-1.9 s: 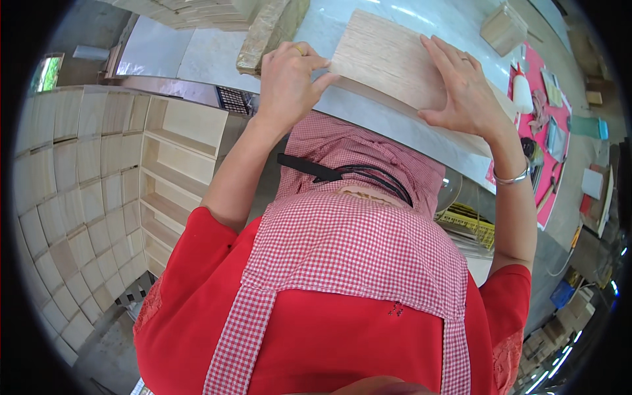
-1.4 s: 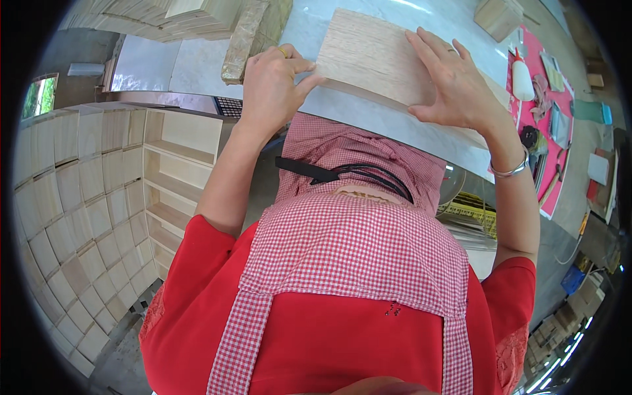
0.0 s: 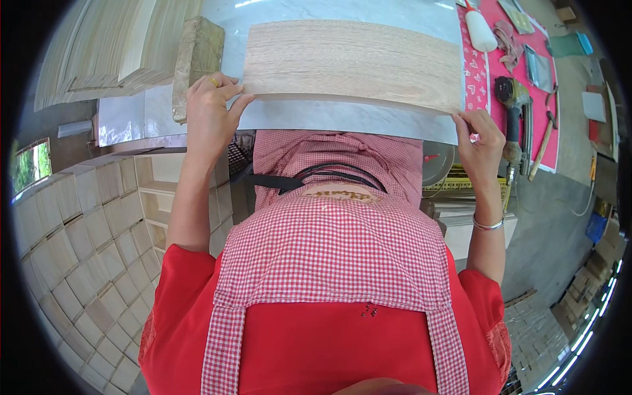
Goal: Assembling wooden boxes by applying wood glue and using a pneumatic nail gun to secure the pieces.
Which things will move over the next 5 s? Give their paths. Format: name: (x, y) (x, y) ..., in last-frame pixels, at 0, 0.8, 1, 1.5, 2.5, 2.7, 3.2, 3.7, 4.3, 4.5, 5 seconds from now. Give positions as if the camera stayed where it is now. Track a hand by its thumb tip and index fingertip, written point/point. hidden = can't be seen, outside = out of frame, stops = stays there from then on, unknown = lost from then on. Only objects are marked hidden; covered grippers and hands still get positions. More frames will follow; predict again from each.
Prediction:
rectangular wooden box: (354, 63) (341, 51) (347, 49) (341, 46) (354, 57) (344, 53) (343, 61) (354, 61) (356, 44) (352, 35) (349, 28)
pneumatic nail gun: (513, 104) (512, 95) (520, 96) (517, 114) (511, 103) (509, 108) (471, 101) (467, 99) (386, 88) (375, 83) (344, 77)
left hand: (248, 96)/(239, 87) (425, 100)/(425, 55) (428, 106)/(433, 63) (431, 83)/(431, 42) (386, 84)/(382, 18) (300, 90)/(289, 34) (327, 82)/(310, 36) (327, 91)/(316, 41) (328, 97)/(318, 42) (319, 91)/(312, 31) (312, 89)/(302, 34)
right hand: (457, 117)/(461, 117) (502, 116)/(521, 109) (514, 117)/(527, 110) (506, 138)/(513, 132) (499, 130)/(506, 138) (499, 132)/(505, 137) (471, 132)/(481, 130) (468, 132)/(481, 138) (417, 132)/(436, 120) (414, 140)/(435, 120) (403, 147)/(414, 102)

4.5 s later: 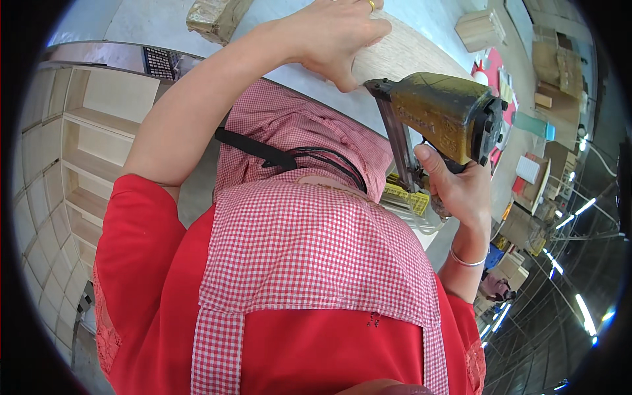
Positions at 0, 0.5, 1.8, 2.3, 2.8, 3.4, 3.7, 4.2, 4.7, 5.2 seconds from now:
rectangular wooden box: (400, 55) (399, 48) (412, 73) (409, 77) (409, 80) (404, 75) (406, 79) (408, 87) (407, 86) (423, 97)
pneumatic nail gun: (436, 117) (433, 108) (458, 185) (469, 182) (470, 176) (458, 184) (490, 175) (491, 179) (490, 176) (474, 171)
left hand: (351, 78)/(370, 31) (339, 71)/(362, 29) outside outside outside outside (325, 61)/(308, 38) (364, 91)/(391, 58) (365, 92)/(386, 61) (388, 106)/(410, 79)
right hand: (417, 147)/(426, 138) (410, 148)/(424, 123) (440, 200)/(447, 195) (450, 199)/(456, 191) (455, 192)/(462, 182) (444, 200)/(452, 192) (470, 185)/(470, 190) (475, 188)/(473, 195) (472, 186)/(473, 190) (456, 185)/(460, 184)

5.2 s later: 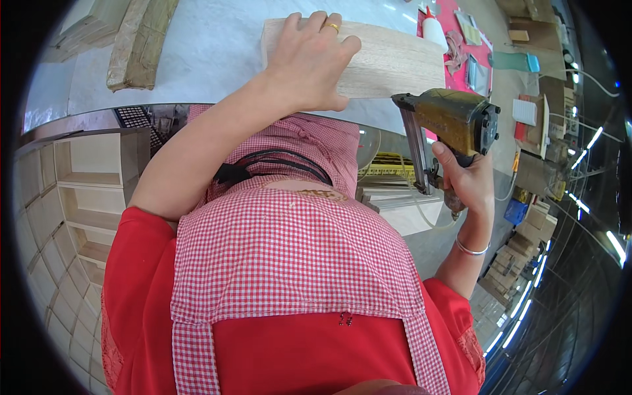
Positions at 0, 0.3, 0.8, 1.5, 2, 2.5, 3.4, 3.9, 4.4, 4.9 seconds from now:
rectangular wooden box: (365, 61) (367, 62) (353, 61) (347, 55) (350, 55) (335, 43) (338, 57) (303, 32) (288, 23) (164, 34)
pneumatic nail gun: (450, 121) (451, 122) (456, 125) (382, 119) (389, 120) (370, 55) (424, 61) (469, 103) (453, 95) (457, 103)
left hand: (332, 83)/(345, 47) (334, 88)/(343, 46) (317, 77)/(320, 8) (293, 97)/(294, 28) (298, 103)/(295, 28) (299, 106)/(272, 24) (299, 106)/(268, 23) (201, 82)/(255, 97) (231, 54)/(226, 52) (172, 119)/(158, 102)
right hand: (434, 143)/(440, 141) (431, 145)/(437, 144) (434, 142)/(436, 143) (355, 158)/(372, 136) (359, 168)/(380, 136) (346, 98)/(367, 91) (407, 87)/(420, 92) (459, 121)/(480, 111) (437, 105)/(459, 103) (424, 71)/(435, 64)

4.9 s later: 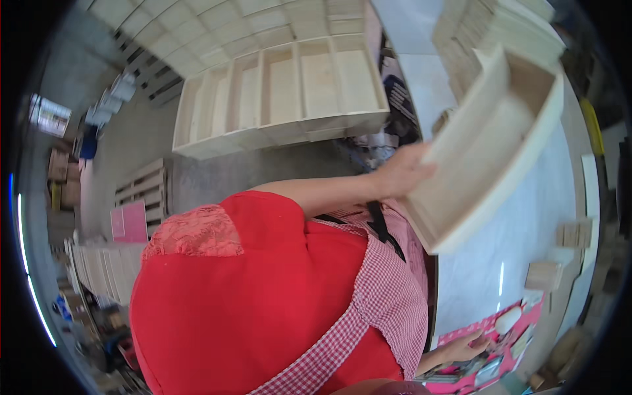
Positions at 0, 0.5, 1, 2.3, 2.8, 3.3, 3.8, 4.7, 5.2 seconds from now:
rectangular wooden box: (484, 150) (245, 79) (365, 65) (400, 77) stops
small wooden end piece: hidden hidden hidden (548, 277) (546, 276) (538, 292) (487, 305) (478, 317) (473, 324)
long wooden side board: hidden hidden hidden (494, 70) (494, 70) (494, 70) (523, 80) (521, 75) (470, 179)
left hand: (432, 169)/(438, 154) (236, 110)/(236, 103) (347, 80)/(350, 73) (482, 186)/(491, 156) (467, 192)/(480, 179) (505, 95)/(505, 68) (504, 89)/(503, 72) (517, 57)/(516, 54) (484, 161)/(482, 141)
right hand: (483, 331)/(490, 335) (494, 268)/(506, 268) (479, 303)/(491, 306) (479, 272)/(493, 270) (533, 268)/(536, 302) (523, 279)/(534, 310) (466, 292)/(485, 320) unknown

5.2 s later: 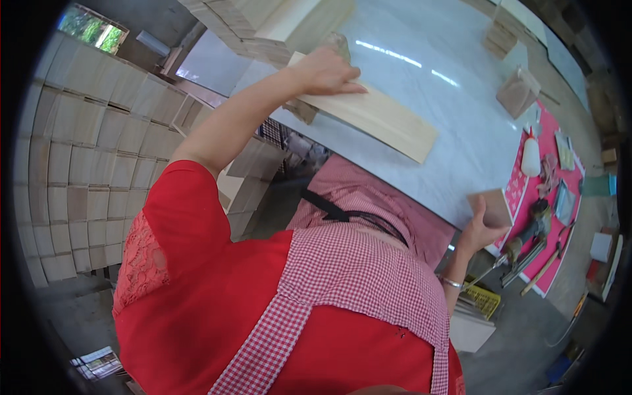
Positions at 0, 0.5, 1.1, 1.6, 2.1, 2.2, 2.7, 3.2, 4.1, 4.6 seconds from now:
small wooden end piece: (491, 208) (475, 198) (441, 158) (441, 158) (440, 159) (440, 159) (439, 160) (438, 161) (445, 162) (446, 158)
long wooden side board: (367, 111) (353, 105) (365, 113) (368, 110) stops
left hand: (357, 90)/(342, 77) (409, 163)/(429, 127) (417, 172)/(447, 131) (423, 173)/(451, 131) (422, 175)/(450, 131) (422, 176)/(449, 132) (421, 179)/(447, 132) (419, 176)/(447, 132) stops
right hand: (481, 198)/(501, 208) (465, 201)/(468, 200) (418, 169)/(445, 147) (414, 168)/(444, 147) (414, 167)/(441, 146) (415, 167)/(442, 146) (413, 168)/(442, 146) (413, 171)/(442, 147) (441, 139)/(428, 139) (425, 178)/(423, 134)

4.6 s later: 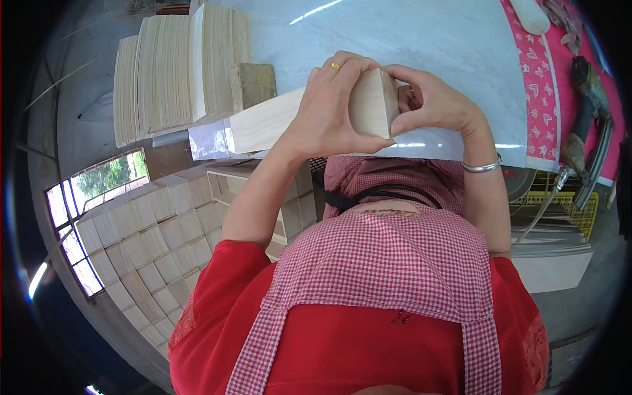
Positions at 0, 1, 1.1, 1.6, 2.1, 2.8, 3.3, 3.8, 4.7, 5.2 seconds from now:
pneumatic nail gun: (590, 97) (590, 97) (590, 97) (595, 95) (525, 109) (495, 113) (486, 69) (463, 24) (568, 42) (581, 105)
small wooden end piece: (391, 101) (392, 101) (396, 100) hidden hidden hidden hidden hidden (393, 133) (259, 46)
long wooden side board: (291, 117) (295, 115) (299, 113) (301, 111) (313, 102) (317, 96) (314, 100) (315, 103) (303, 112) (298, 24)
left hand: (381, 138)/(374, 67) (388, 131)/(378, 63) (387, 131)/(378, 64) (391, 124)/(381, 62) (410, 124)/(394, 52) (412, 124)/(397, 53) (412, 125)/(383, 62) (413, 127)/(384, 69) (377, 104)/(343, 60) (243, 12)/(264, 8)
right hand: (392, 135)/(372, 81) (519, 116)/(518, 126) (570, 123)/(571, 134) (573, 104)/(595, 103) (517, 158)/(534, 122) (494, 170)/(500, 114) (483, 131)/(489, 80) (466, 80)/(473, 37) (575, 104)/(583, 74) (578, 130)/(597, 108)

